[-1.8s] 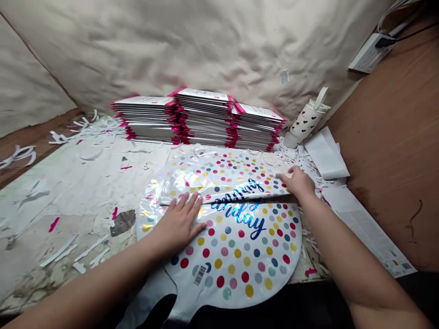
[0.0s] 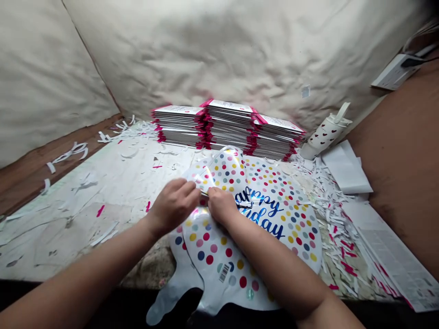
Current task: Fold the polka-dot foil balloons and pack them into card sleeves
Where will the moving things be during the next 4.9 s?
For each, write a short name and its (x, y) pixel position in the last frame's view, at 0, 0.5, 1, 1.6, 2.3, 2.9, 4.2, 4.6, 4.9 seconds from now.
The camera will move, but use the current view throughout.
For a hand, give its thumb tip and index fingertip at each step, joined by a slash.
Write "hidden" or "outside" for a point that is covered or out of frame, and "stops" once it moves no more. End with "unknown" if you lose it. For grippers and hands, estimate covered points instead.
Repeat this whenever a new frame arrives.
polka-dot foil balloon: (221, 174) (282, 163) (245, 232) (246, 244) (241, 217) (237, 219) (253, 217) stops
left hand: (200, 198)/(196, 201) (204, 200)/(206, 196) (224, 172)/(220, 176) (251, 210)/(260, 202) (217, 205)/(221, 191) (249, 270)/(248, 236) (243, 213)/(236, 223) (242, 214)/(236, 219) (248, 222)/(236, 227)
right hand: (208, 198)/(206, 197) (295, 200)/(290, 185) (270, 261)/(255, 252) (272, 266)/(258, 261) (266, 210)/(271, 222) (271, 242)/(262, 230) (266, 214)/(270, 224) (249, 217)/(251, 201) (244, 218)/(251, 200)

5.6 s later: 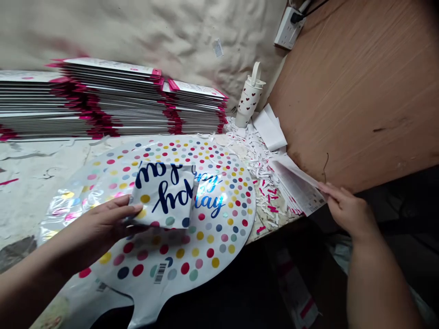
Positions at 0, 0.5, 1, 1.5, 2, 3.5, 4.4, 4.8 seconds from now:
polka-dot foil balloon: (163, 195) (158, 236) (165, 242) (227, 177) (214, 180) hidden hidden hidden
white and pink card sleeve: (298, 183) (197, 201) (194, 185) (204, 212) hidden (162, 255) (183, 273) (178, 247)
left hand: (148, 206)/(151, 201) (119, 250)/(129, 246) (126, 241)/(116, 240) (188, 228)/(192, 218) unknown
right hand: (322, 200)/(312, 188) (192, 246)/(191, 189) (182, 217)/(182, 223) (227, 186)/(226, 178) (220, 177)/(221, 173) (190, 201)/(190, 199) (171, 220)/(159, 221) (162, 220)/(157, 222)

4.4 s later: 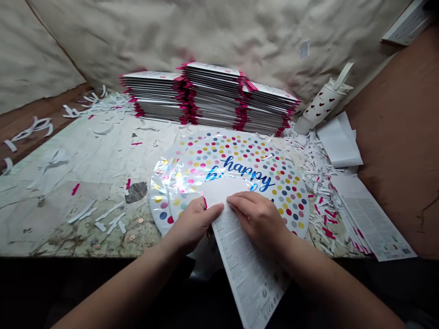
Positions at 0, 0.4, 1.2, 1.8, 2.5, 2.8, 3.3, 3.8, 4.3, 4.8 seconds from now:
white and pink card sleeve: (247, 251) (245, 228) (254, 229) (239, 191) (224, 189) (226, 183) (226, 186) (235, 188) (260, 197) (86, 49)
left hand: (226, 204)/(220, 214) (232, 205)/(228, 221) (240, 210)/(238, 232) (234, 208)/(234, 205) (216, 226)/(215, 222) (214, 208)/(209, 198) (218, 206)/(216, 207) (221, 208)/(221, 213) (220, 209)/(232, 187) (85, 72)/(90, 58)
right hand: (241, 202)/(230, 199) (236, 199)/(229, 200) (247, 200)/(239, 202) (261, 226)/(258, 193) (244, 221)/(241, 223) (236, 222)/(222, 205) (233, 224)/(222, 213) (236, 214)/(224, 209) (267, 197)/(263, 179) (269, 171)/(269, 156)

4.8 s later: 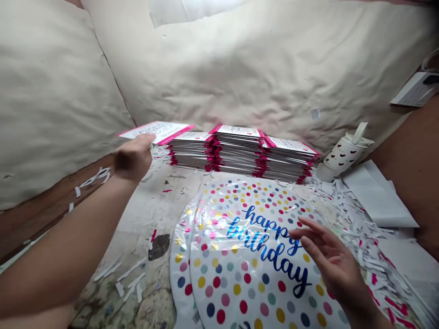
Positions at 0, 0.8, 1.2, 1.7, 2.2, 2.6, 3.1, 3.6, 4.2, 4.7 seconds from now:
polka-dot foil balloon: (264, 251) (274, 255) (275, 262) (281, 272) (281, 281) (269, 257) (270, 227) (267, 230) (261, 227) (236, 223)
white and pink card sleeve: (156, 133) (194, 136) stops
left hand: (151, 147)/(157, 137) outside outside (273, 315)/(261, 320) (207, 298)/(226, 252) (207, 302)/(227, 292) (223, 219)/(221, 208) (235, 260)/(233, 230) (280, 276)/(263, 234) (229, 285)/(235, 282)
right hand: (303, 240)/(300, 219) outside (281, 223)/(282, 204) outside outside (362, 325)/(328, 282) (315, 219)/(320, 228) (251, 255)/(252, 226) (316, 222)/(324, 208) (223, 252)/(210, 226)

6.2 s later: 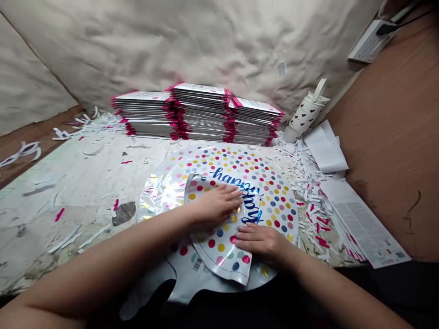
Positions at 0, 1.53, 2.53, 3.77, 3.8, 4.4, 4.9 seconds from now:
polka-dot foil balloon: (221, 228) (218, 206) (215, 211) (229, 203) (228, 203) (231, 194) (200, 209)
white and pink card sleeve: (365, 222) (365, 222) (365, 222) (365, 222) (365, 222) (367, 212) (263, 209)
left hand: (229, 205)/(242, 196) (187, 196)/(193, 179) (206, 232)/(216, 212) (209, 200)/(208, 202) (209, 199)/(208, 202) (223, 192)/(221, 192) (191, 210)/(193, 198)
right hand: (248, 249)/(234, 245) (248, 197)/(251, 207) (244, 252)/(229, 242) (220, 206)/(224, 187) (220, 206)/(225, 187) (356, 224)/(362, 218) (247, 235)/(246, 209)

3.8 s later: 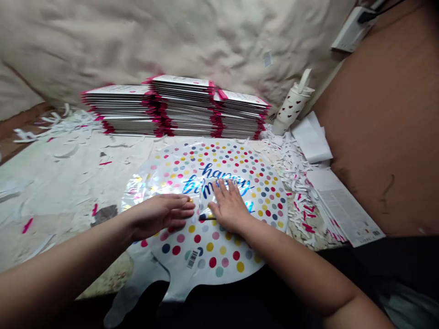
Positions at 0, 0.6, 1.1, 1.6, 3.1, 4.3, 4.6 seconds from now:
polka-dot foil balloon: (216, 199) (217, 190) (183, 207) (252, 178) (213, 185) (210, 195) hidden
white and pink card sleeve: (344, 206) (347, 198) (248, 203) (234, 208) (198, 265) (199, 184) (195, 189)
left hand: (194, 197)/(194, 200) (208, 188)/(207, 189) (173, 209)/(177, 196) (261, 237)/(256, 224) (227, 222)/(222, 226) (205, 210)/(176, 166) (195, 210)/(175, 165)
right hand: (207, 203)/(212, 183) (337, 210)/(344, 204) (235, 230)/(234, 204) (252, 181)/(253, 179) (220, 195)/(220, 191) (217, 212)/(214, 190) (224, 206)/(222, 185)

